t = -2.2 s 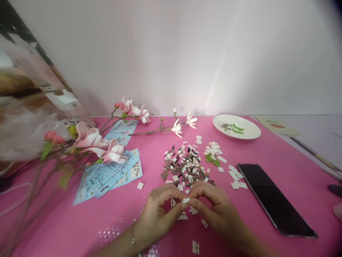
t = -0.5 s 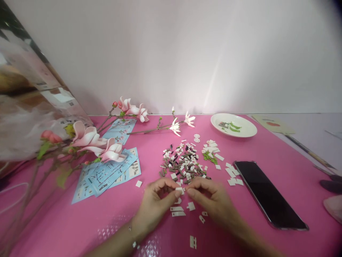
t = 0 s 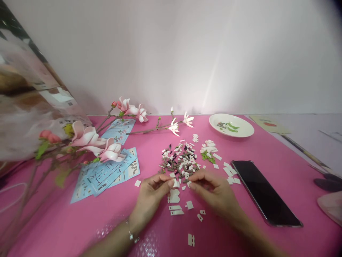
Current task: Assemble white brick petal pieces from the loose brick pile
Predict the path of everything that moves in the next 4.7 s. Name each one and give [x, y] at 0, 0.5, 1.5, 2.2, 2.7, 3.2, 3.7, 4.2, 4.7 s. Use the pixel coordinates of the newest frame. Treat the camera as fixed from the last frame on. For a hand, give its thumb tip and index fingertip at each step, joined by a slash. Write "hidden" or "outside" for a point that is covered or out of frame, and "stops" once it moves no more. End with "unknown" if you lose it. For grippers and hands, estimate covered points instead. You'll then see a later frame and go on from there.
white brick petal piece: [176, 183] [184, 188] [187, 203] stops
small white brick plate: hidden hidden hidden hidden hidden hidden hidden [161, 179] [172, 182]
left hand: [174, 181]/[173, 185] [171, 179]/[174, 177] [154, 168]/[155, 167] [155, 183]/[155, 185] [154, 186]/[156, 192] [151, 191]/[153, 193] [151, 187]/[153, 192] [160, 179]/[162, 181] [171, 184]/[174, 182]
right hand: [190, 183]/[189, 183] [189, 191]/[187, 189] [196, 188]/[195, 193] [195, 184]/[196, 191] [196, 179]/[196, 185] [196, 179]/[196, 186] [196, 178]/[196, 185] [198, 175]/[196, 178] [199, 170]/[194, 168]

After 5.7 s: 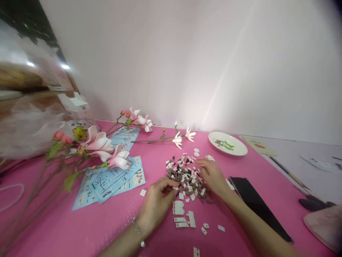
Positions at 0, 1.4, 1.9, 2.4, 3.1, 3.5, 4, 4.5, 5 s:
small white brick plate: [175, 188] [180, 191] [186, 198] [190, 200] [186, 197] [187, 197] [186, 199] stops
small white connector brick: hidden [186, 192] [191, 197] [192, 199] [188, 197] [189, 198] [187, 199] hidden hidden
left hand: [176, 189]/[179, 187] [184, 193]/[182, 190] [188, 199]/[187, 196] [190, 198]/[185, 199] [190, 202]/[185, 197] [190, 200]/[185, 196] [189, 201]/[184, 200] [189, 203]/[188, 200] [189, 201]/[186, 207]
right hand: [203, 167]/[195, 163] [190, 189]/[187, 193] [193, 194]/[190, 200] [196, 195]/[191, 199] [191, 194]/[187, 200] [191, 194]/[188, 200] [190, 196]/[187, 202] [192, 199]/[190, 204] [191, 200]/[190, 205]

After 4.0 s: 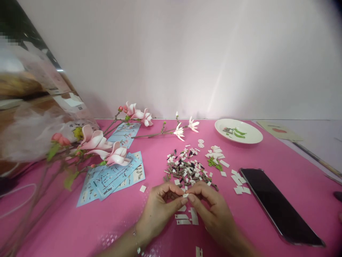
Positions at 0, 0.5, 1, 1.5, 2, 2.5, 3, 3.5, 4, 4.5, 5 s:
small white brick plate: [185, 196] [186, 198] [185, 198] [187, 201] [186, 204] [179, 186] [180, 187] [184, 190] [185, 192] [187, 197] [187, 201]
left hand: [188, 199]/[183, 197] [188, 200]/[188, 197] [188, 199]/[186, 204] [186, 201]/[188, 202] [186, 205]/[190, 207] [181, 186]/[181, 187] [185, 191]/[183, 187] [186, 193]/[185, 201] [190, 196]/[185, 203] [194, 207]/[187, 204] [191, 204]/[188, 206]
right hand: [190, 193]/[187, 199] [191, 197]/[188, 202] [190, 197]/[190, 202] [193, 200]/[191, 204] [192, 202]/[191, 206] [220, 173]/[210, 169] [214, 176]/[213, 181] [212, 176]/[212, 181] [196, 198]/[194, 203] [196, 201]/[192, 206] [194, 203]/[196, 208]

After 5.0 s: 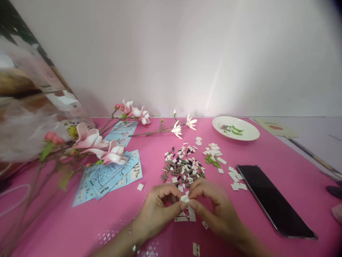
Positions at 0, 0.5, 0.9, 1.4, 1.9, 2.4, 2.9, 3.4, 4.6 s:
small white brick plate: [184, 198] [185, 199] [183, 201] [185, 197] [185, 198] [201, 203] [201, 207] stops
white curved brick tile: [185, 198] [185, 198] [183, 201] [185, 197] [185, 198] [201, 203] [201, 206] stops
left hand: [188, 202]/[185, 204] [187, 203]/[185, 204] [186, 202]/[183, 206] [189, 201]/[185, 206] [188, 199]/[186, 207] [140, 163]/[144, 166] [129, 160]/[134, 163] [149, 185]/[158, 182] [146, 212]/[146, 214]
right hand: [191, 200]/[193, 205] [189, 196]/[191, 205] [187, 199]/[191, 205] [187, 193]/[191, 203] [188, 195]/[189, 200] [202, 195]/[210, 204] [198, 191]/[204, 200] [201, 172]/[207, 186] [211, 207]/[205, 210]

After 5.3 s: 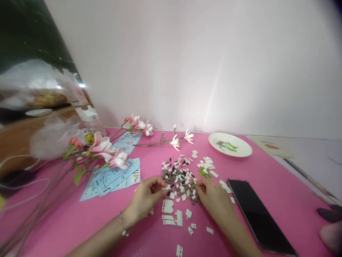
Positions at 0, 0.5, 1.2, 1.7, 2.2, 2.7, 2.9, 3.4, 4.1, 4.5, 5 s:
small white brick plate: [167, 188] [172, 195] [170, 193] [170, 192] [170, 192] [168, 190] [168, 191] [168, 191] stops
small white connector brick: hidden hidden hidden hidden [186, 182] [180, 191] [182, 192] [178, 190] [174, 193] [178, 192] [173, 196]
left hand: [168, 189]/[165, 189] [173, 196]/[173, 194] [172, 193]/[169, 193] [171, 192]/[169, 192] [172, 193]/[170, 193] [172, 190]/[168, 194] [171, 191]/[168, 193] [171, 191]/[169, 191] [173, 193]/[171, 193] stops
right hand: [201, 186]/[199, 190] [195, 181]/[189, 179] [191, 183]/[191, 185] [190, 184]/[189, 185] [188, 181]/[189, 184] [179, 188]/[180, 192] [181, 186]/[182, 192] [178, 190]/[179, 191] [175, 193]/[177, 194] [178, 189]/[177, 192] [173, 194]/[173, 196]

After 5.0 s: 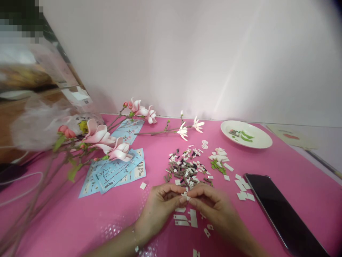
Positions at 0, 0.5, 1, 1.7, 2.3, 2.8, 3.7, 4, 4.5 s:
left hand: [190, 199]/[187, 193] [191, 204]/[188, 199] [191, 206]/[187, 204] [189, 197]/[182, 203] [187, 193]/[181, 201] [188, 193]/[181, 202] [186, 190]/[181, 201] stops
right hand: [188, 196]/[187, 198] [189, 197]/[190, 200] [190, 199]/[188, 203] [201, 187]/[192, 178] [200, 182]/[194, 174] [202, 184]/[192, 176] [200, 183]/[194, 181] [199, 183]/[197, 185] [199, 183]/[195, 182]

